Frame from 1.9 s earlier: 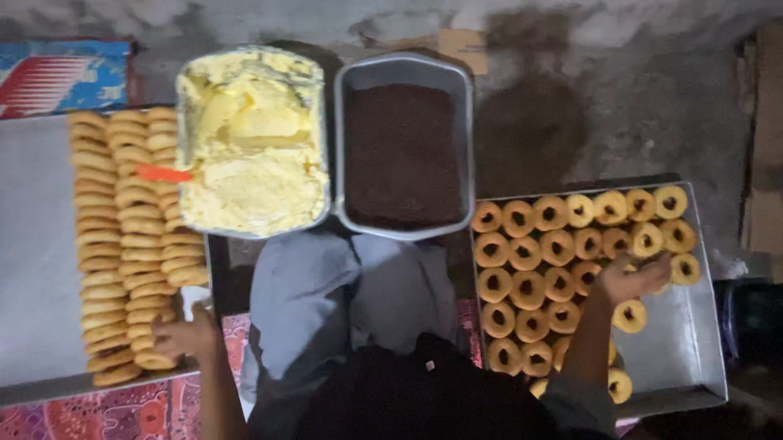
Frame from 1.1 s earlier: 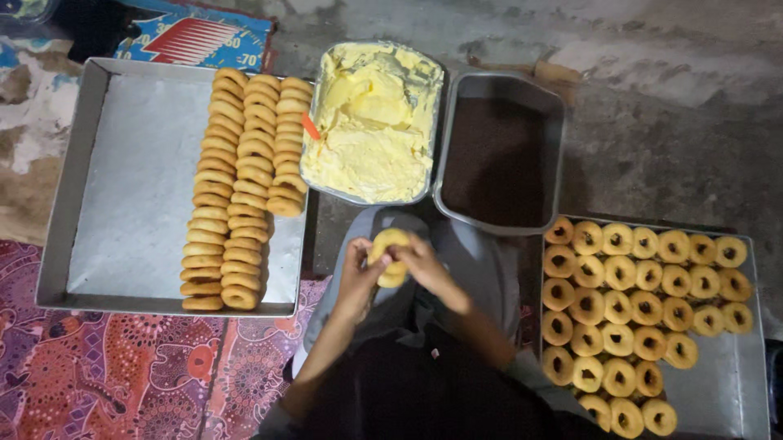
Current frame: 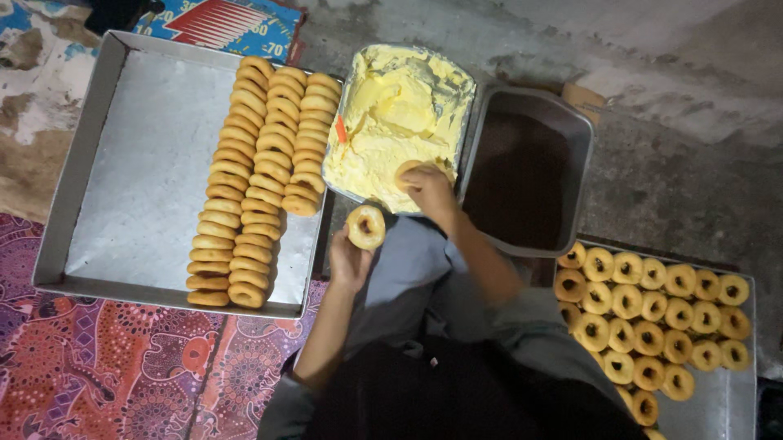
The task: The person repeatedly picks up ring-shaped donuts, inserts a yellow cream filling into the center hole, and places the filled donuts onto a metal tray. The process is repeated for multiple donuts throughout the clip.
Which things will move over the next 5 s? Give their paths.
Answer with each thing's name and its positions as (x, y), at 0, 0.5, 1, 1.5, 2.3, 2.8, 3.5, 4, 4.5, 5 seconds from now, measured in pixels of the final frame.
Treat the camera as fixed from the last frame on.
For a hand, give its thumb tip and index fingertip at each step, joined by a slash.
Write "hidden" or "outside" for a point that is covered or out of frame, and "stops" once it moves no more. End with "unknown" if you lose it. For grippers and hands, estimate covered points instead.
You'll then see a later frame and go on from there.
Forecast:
golden ring donut: (412, 176) (412, 183) (396, 228) (509, 231) (513, 207) (699, 371) (680, 431) (679, 423) stops
golden ring donut: (365, 226) (372, 228) (385, 227) (489, 223) (519, 219) hidden hidden hidden hidden hidden
golden ring donut: hidden hidden hidden hidden hidden hidden hidden hidden (373, 250) (363, 219)
golden ring donut: (300, 204) (300, 204) (300, 204) (300, 204) (300, 204) (300, 204) (300, 204) (305, 220) (355, 245) (354, 230)
left hand: (343, 223)/(362, 213) (348, 226)/(369, 216) (371, 228)/(390, 217) (486, 225)/(484, 224) (508, 208)/(522, 206) (406, 226)/(400, 211) (303, 243)/(284, 234) (308, 219)/(286, 218) (350, 245)/(348, 242) (334, 220)/(357, 210)
right hand: (402, 190)/(397, 178) (403, 202)/(397, 188) (414, 245)/(412, 231) (519, 232)/(519, 217) (551, 219)/(560, 206) (726, 374)/(723, 369) (718, 427)/(739, 439) (555, 284)/(561, 274) (385, 255)/(387, 241) (381, 225)/(373, 209)

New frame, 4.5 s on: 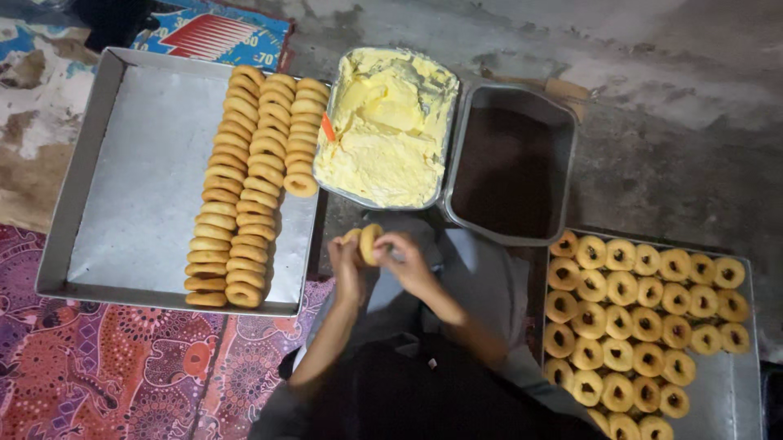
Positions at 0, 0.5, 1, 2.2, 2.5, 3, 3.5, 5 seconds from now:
golden ring donut: (371, 244) (361, 215) (385, 178) (527, 213) (525, 192) (667, 335) outside hidden
golden ring donut: (354, 241) (352, 226) (362, 219) (502, 176) (515, 201) hidden hidden hidden
golden ring donut: (242, 295) (242, 295) (242, 295) (242, 295) (242, 295) (242, 295) (232, 288) (355, 229)
left hand: (349, 240)/(347, 238) (333, 217)/(355, 206) (341, 217)/(357, 208) (500, 181)/(501, 176) (506, 197)/(520, 194) (486, 212)/(484, 190) (265, 267)/(263, 261) (333, 218)/(353, 216)
right hand: (383, 249)/(385, 235) (378, 219)/(370, 204) (386, 200)/(379, 187) (550, 210)/(549, 200) (547, 202)/(555, 187) (678, 338)/(674, 327) (701, 431)/(712, 434) (385, 185)/(384, 179)

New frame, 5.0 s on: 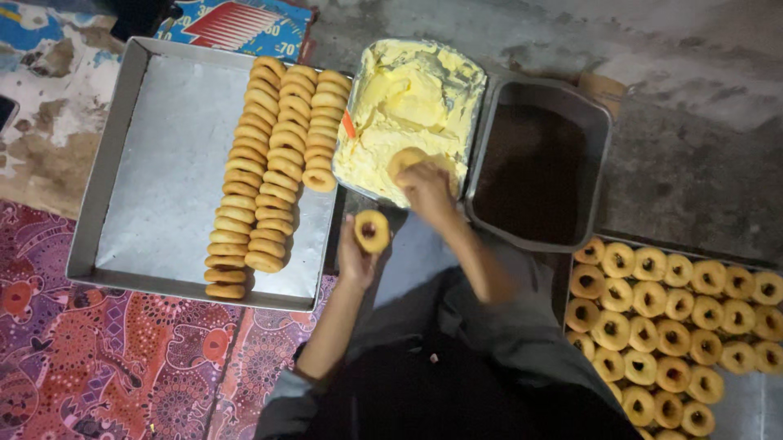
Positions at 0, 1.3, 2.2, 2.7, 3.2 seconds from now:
golden ring donut: (410, 166) (441, 209) (560, 198) (697, 296) (776, 412)
golden ring donut: (371, 230) (424, 228) (530, 203) hidden hidden
left hand: (348, 220)/(368, 219) (417, 216)/(431, 204) (523, 195)/(537, 192) (536, 203)/(539, 174) (314, 269)/(283, 254)
right hand: (402, 189)/(400, 183) (458, 222)/(454, 207) (573, 217)/(582, 200) (702, 300)/(698, 293) (759, 399)/outside

